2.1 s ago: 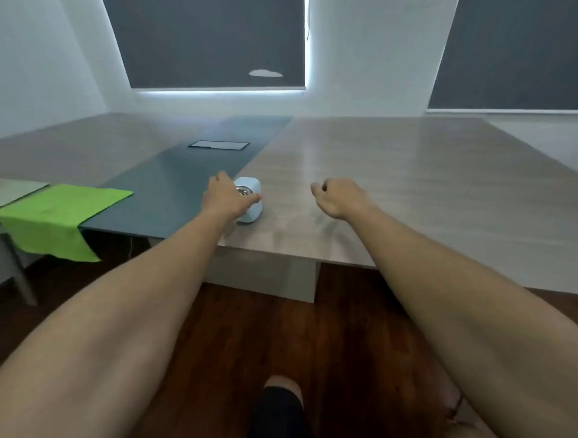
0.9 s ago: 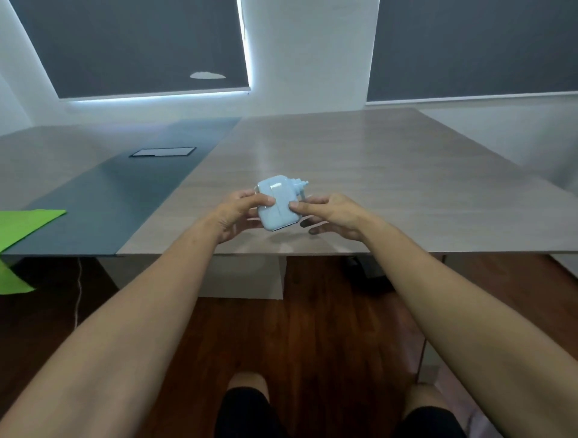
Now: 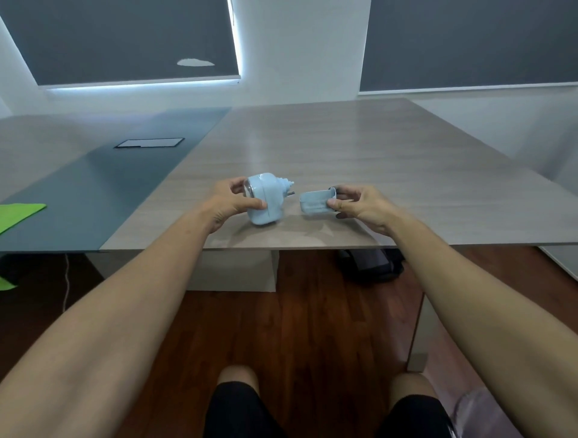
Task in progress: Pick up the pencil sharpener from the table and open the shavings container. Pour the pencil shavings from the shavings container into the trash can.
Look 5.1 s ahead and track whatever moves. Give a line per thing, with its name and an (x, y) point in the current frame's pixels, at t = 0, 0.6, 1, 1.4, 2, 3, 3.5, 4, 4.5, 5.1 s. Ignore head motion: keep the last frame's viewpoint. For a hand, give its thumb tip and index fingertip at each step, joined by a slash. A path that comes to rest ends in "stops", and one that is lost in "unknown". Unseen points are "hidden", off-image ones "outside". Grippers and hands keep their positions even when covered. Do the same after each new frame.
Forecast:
translucent blue shavings container: (318, 201) (349, 197) (440, 208) outside (565, 431) outside outside outside outside outside
left hand: (265, 208)/(257, 186) (288, 178)/(256, 164) (382, 163)/(356, 152) (545, 250)/(510, 236) (519, 397)/(493, 377) (453, 427)/(459, 402) (458, 433)/(459, 403) (458, 433)/(458, 401) (458, 434)/(458, 401) (484, 405)/(464, 386)
right hand: (328, 205)/(326, 193) (359, 205)/(362, 189) (455, 218)/(459, 200) outside outside outside outside outside outside outside

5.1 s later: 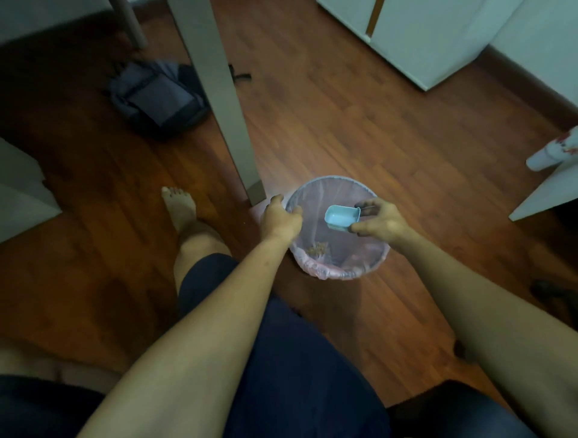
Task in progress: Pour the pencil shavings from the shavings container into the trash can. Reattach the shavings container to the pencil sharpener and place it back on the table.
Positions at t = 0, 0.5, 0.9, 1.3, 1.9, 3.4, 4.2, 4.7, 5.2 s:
translucent blue shavings container: (341, 217) (272, 132) hidden hidden hidden hidden hidden hidden hidden
left hand: (297, 206)/(280, 196) (165, 113)/(181, 123) unknown
right hand: (351, 230)/(356, 211) (295, 158)/(291, 119) unknown

